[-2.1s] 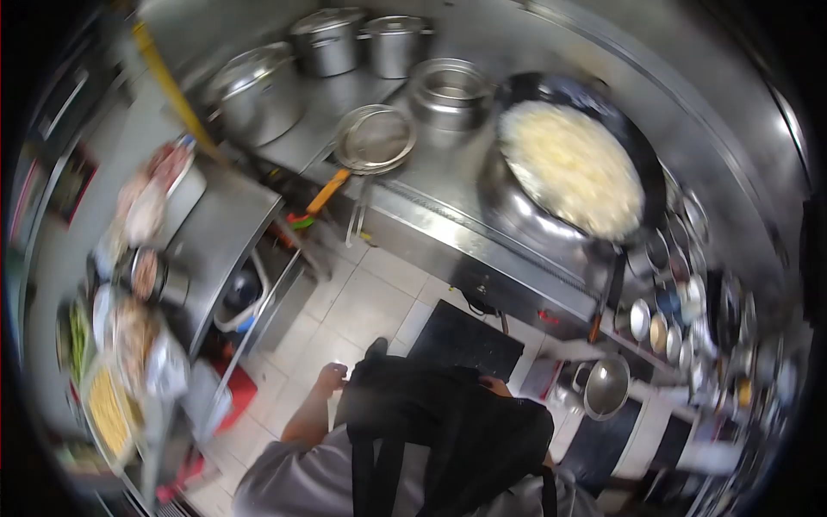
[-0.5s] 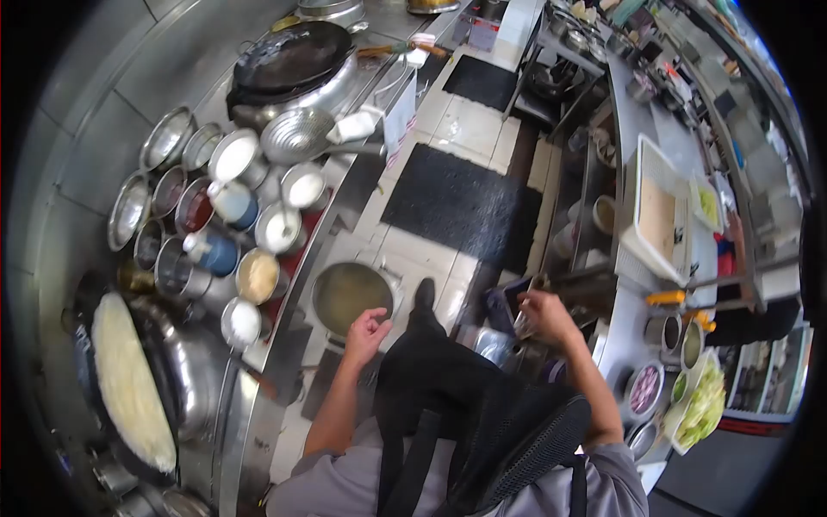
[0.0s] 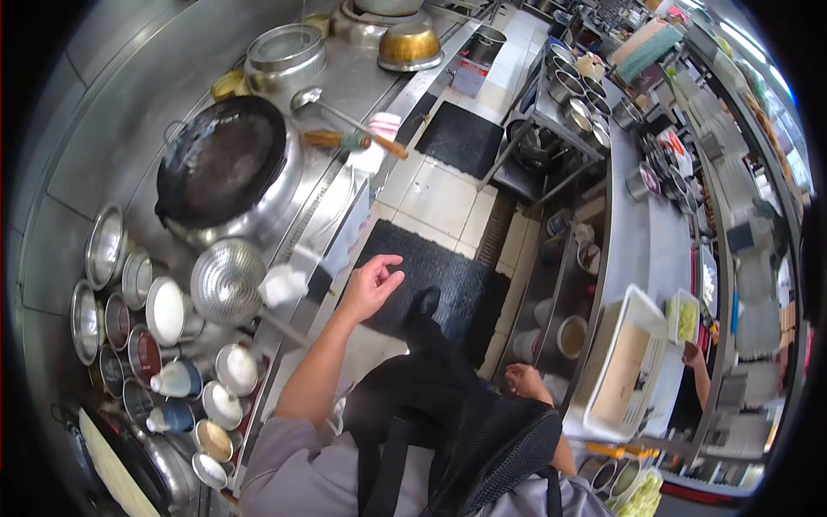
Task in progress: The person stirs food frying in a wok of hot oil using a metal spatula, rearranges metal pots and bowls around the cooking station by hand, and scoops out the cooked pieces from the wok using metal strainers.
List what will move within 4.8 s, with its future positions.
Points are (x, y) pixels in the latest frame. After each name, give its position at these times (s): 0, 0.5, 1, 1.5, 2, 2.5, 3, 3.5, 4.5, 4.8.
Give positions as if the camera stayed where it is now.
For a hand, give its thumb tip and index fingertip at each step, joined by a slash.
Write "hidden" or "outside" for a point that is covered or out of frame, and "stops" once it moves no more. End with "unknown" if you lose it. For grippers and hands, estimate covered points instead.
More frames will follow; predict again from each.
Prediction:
steel mixing bowl with gold-stained outside: (410, 48) (410, 48) (408, 49) (381, 36) (407, 29) (504, 109) (519, 286) (460, 489) outside outside
left hand: (400, 276)/(398, 262) (390, 80)/(389, 82) (388, 66)/(395, 66) (352, 54)/(359, 57) (436, 49)/(419, 64) (564, 132)/(543, 147) (522, 292)/(530, 307) (448, 446)/(470, 460) outside outside
right hand: (509, 375)/(509, 372) (530, 181)/(529, 180) (519, 147)/(518, 150) outside outside outside (353, 125)/(342, 135) (402, 309)/(395, 314) outside outside

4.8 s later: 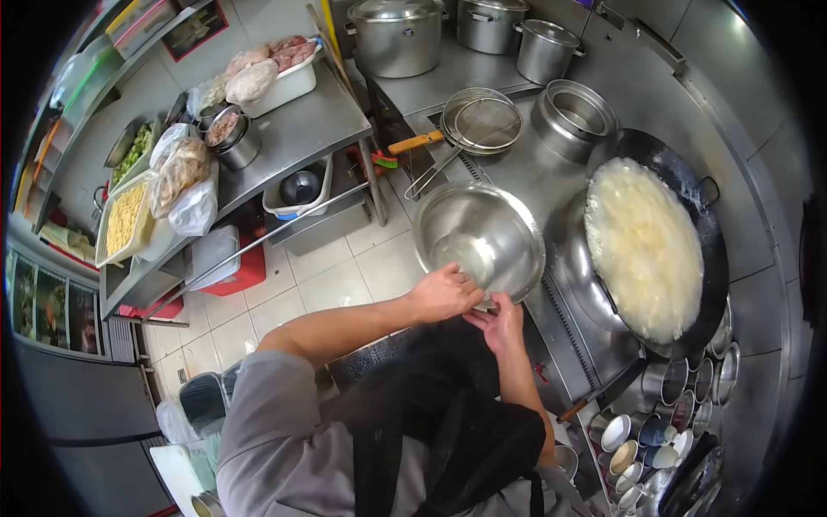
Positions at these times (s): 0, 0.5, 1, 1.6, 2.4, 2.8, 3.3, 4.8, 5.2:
steel mixing bowl with gold-stained outside: (479, 243) (493, 190) (509, 170) (496, 83) (471, 74) stops
wire strainer with wooden handle: (473, 124) (469, 111) (466, 95) (403, 52) (453, 51) (469, 61) stops
fine mesh strainer with wire handle: (488, 123) (488, 123) (481, 100) (417, 55) (464, 53) (479, 64) stops
perforated steel colander bowl: (483, 136) (483, 136) (483, 136) (483, 136) (482, 135) (511, 164) stops
left hand: (467, 308)/(465, 298) (416, 131)/(408, 121) (408, 113)/(406, 119) (351, 75)/(348, 83) (412, 60)/(410, 68) (405, 56)/(401, 56) (311, 229)/(309, 236) (343, 247)/(344, 244) (360, 271)/(361, 267)
right hand: (495, 295)/(487, 294) (490, 216)/(492, 214) (479, 191)/(483, 193) (486, 90)/(485, 93) (448, 133)/(462, 142) (479, 158)/(488, 159) (391, 241)/(392, 242) (360, 335)/(363, 336) (366, 396)/(370, 398)

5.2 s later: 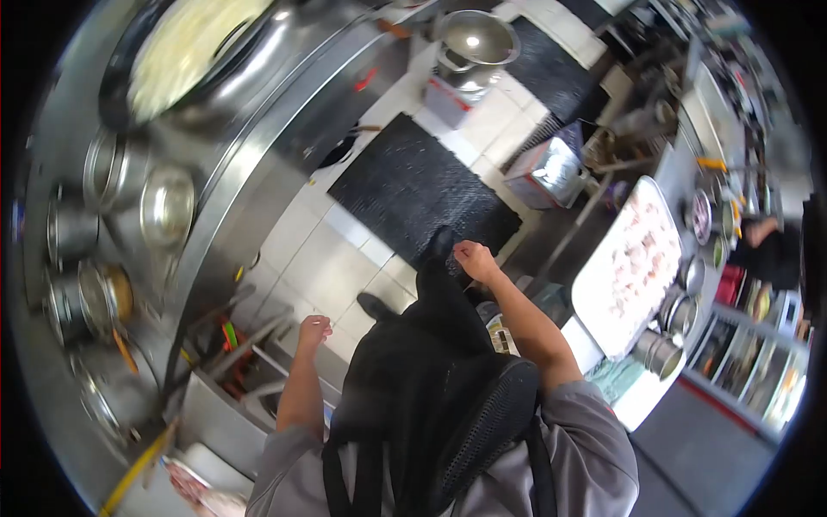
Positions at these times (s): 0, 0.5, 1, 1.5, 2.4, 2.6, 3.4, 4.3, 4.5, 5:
black wok holding skimmer, brush and ladle: hidden hidden hidden hidden (633, 25) (633, 25) (633, 25) (629, 16) (625, 16) (618, 9)
left hand: (328, 320)/(325, 320) (389, 178)/(380, 173) (510, 39)/(506, 34) (598, 9)/(595, 8) outside outside outside (615, 1)/(618, 4) outside/(610, 5) outside
right hand: (456, 255)/(457, 250) (543, 193)/(541, 187) (597, 138)/(596, 139) (612, 117)/(609, 119) (651, 53)/(648, 53) (651, 45)/(648, 46) (665, 20)/(665, 23) outside outside (632, 3)/(634, 8)

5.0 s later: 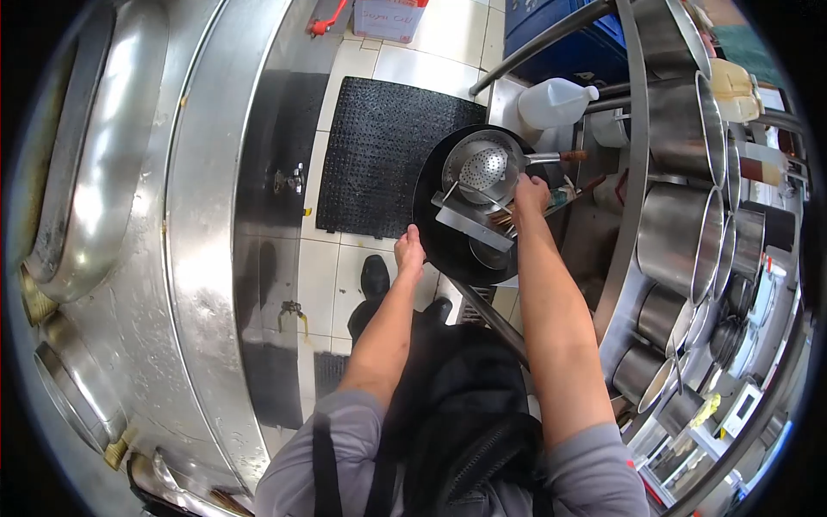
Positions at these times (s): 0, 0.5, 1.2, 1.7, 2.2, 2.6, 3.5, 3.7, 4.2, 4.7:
black wok holding skimmer, brush and ladle: (478, 204) (474, 208) (454, 208) (402, 240) (365, 310) (371, 370) (398, 489) (405, 516) outside (143, 475)
left hand: (411, 224)/(422, 240) (399, 226)/(410, 241) (380, 247)/(390, 260) (351, 316)/(364, 320) (342, 382)/(351, 387) (349, 436)/(359, 433) outside outside outside outside
right hand: (522, 173)/(531, 177) (554, 182)/(565, 181) (523, 154)/(525, 149) (439, 152)/(443, 144) (378, 228)/(379, 216) (386, 299)/(383, 287) (406, 465)/(412, 448) (409, 505)/(414, 486) outside (62, 408)/(64, 379)

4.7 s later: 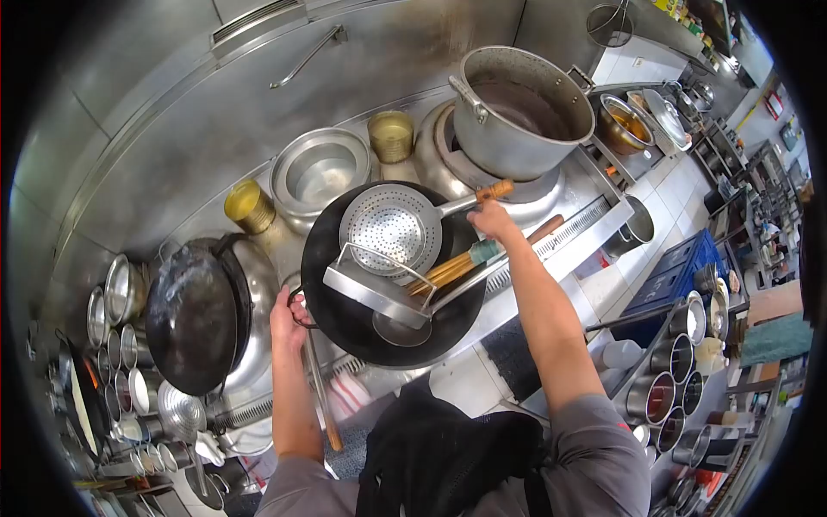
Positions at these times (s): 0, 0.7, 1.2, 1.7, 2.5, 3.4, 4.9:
large aluminium stockpot with two handles: (519, 111) (519, 111) (507, 115) (498, 116) (637, 218) (596, 326) (589, 378)
left hand: (285, 285)/(296, 298) (288, 273)/(296, 285) (442, 108)/(431, 116) (477, 89)/(475, 94) (612, 180)/(607, 184) (566, 346)/(565, 347) (569, 378)/(564, 371)
right hand: (467, 214)/(482, 221) (482, 223)/(489, 221) (606, 89)/(605, 89) (588, 81)/(584, 85) (727, 192)/(723, 197) (665, 280)/(662, 290) (602, 325)/(613, 325)

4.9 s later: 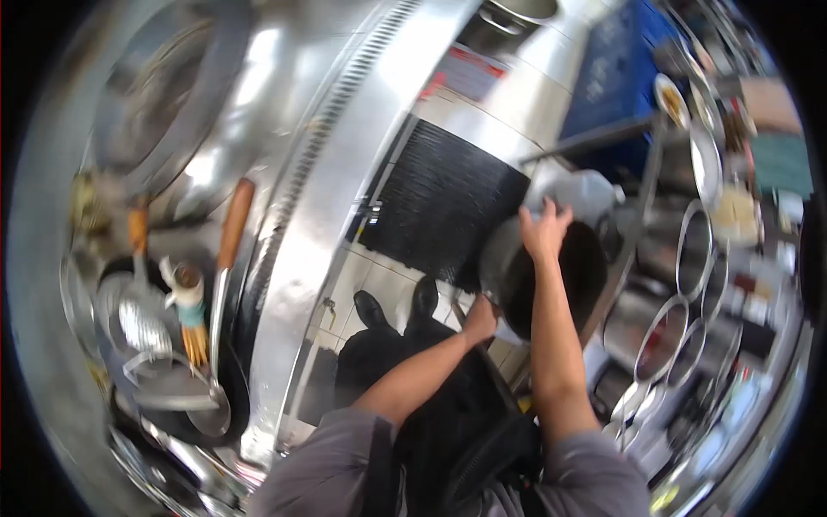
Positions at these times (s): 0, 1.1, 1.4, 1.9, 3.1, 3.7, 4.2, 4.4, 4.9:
black wok holding skimmer, brush and ladle: (168, 355) (161, 371) (146, 396) (58, 295) hidden hidden hidden hidden hidden
left hand: (504, 309)/(493, 296) (144, 439)/(153, 432) (130, 457)/(140, 456) unknown
right hand: (525, 210)/(549, 198) (166, 265)/(174, 270) (149, 285)/(157, 288) (107, 42)/(102, 64) unknown

